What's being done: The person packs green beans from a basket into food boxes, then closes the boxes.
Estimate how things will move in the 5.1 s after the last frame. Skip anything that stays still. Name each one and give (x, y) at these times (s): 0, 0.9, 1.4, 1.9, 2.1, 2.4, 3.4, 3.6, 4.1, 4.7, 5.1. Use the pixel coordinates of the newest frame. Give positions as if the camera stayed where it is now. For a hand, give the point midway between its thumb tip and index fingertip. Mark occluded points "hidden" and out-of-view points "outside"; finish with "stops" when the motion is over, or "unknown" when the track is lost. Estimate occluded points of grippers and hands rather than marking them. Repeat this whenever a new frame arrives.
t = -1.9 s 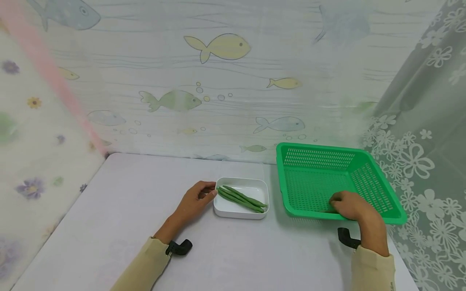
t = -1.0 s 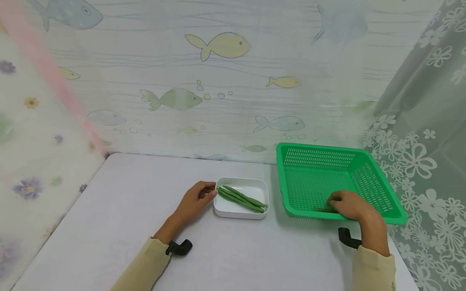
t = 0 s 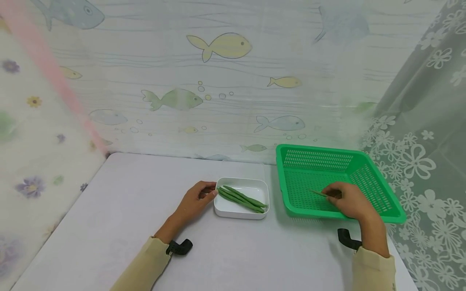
green bean: (329, 197) (321, 184) (302, 178) (279, 177) (269, 175) (257, 173) (237, 180) (235, 184) (235, 189) stops
right hand: (322, 196) (315, 185) (299, 180) (278, 180) (268, 179) (255, 177) (234, 183) (232, 185) (232, 189) stops

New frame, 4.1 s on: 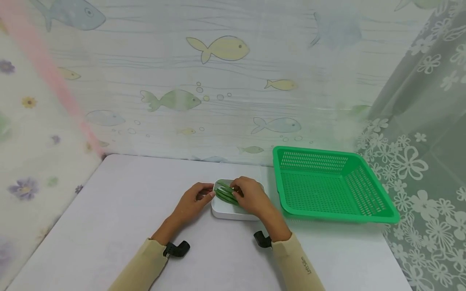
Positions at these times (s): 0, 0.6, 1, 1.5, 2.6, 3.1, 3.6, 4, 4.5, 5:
right hand: (229, 190) (230, 191) (229, 192) (234, 188) (275, 180) (290, 183) (304, 188) (311, 196) (321, 206) (322, 208)

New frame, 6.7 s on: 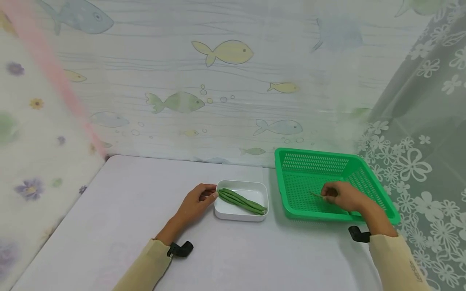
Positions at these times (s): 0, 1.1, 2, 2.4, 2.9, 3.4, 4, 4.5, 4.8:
green bean: (325, 198) (306, 182) (273, 180) (257, 183) (244, 186) (239, 189) stops
right hand: (320, 199) (302, 183) (271, 183) (256, 185) (242, 187) (236, 190) stops

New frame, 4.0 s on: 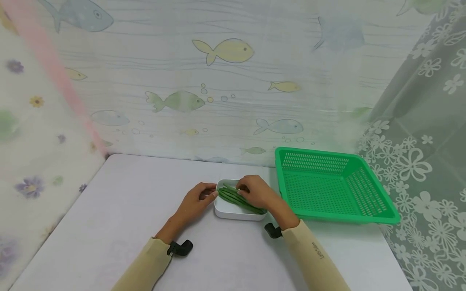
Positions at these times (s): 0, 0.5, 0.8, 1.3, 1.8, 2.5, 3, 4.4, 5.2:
right hand: (235, 191) (234, 190) (235, 192) (234, 194) (244, 193) (279, 190) (304, 192) unknown

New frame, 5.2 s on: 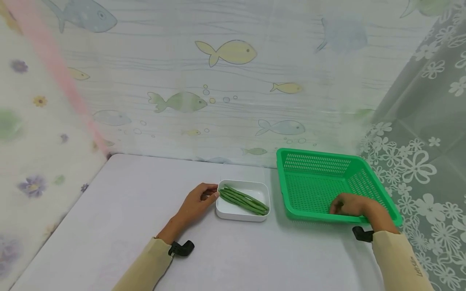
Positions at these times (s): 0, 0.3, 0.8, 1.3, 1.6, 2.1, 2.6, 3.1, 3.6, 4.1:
green bean: hidden hidden (334, 211) (326, 202) (324, 196) (319, 188) (310, 185) (279, 189) (250, 192) (243, 191)
right hand: (334, 212) (333, 213) (328, 211) (321, 203) (319, 197) (316, 188) (306, 187) (278, 190) (247, 193) (240, 191)

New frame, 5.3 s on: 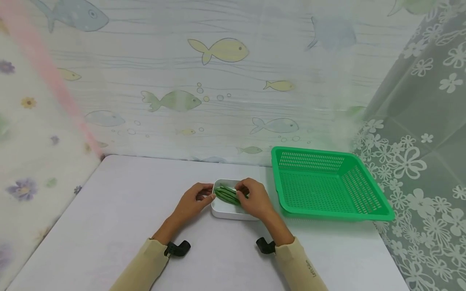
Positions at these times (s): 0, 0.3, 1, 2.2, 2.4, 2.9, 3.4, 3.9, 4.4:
left hand: (212, 191) (212, 190) (214, 171) (220, 156) (222, 156) (222, 157) (219, 155) (217, 152) (214, 148)
right hand: (234, 190) (238, 185) (243, 171) (249, 161) (250, 161) (251, 160) (255, 159) stops

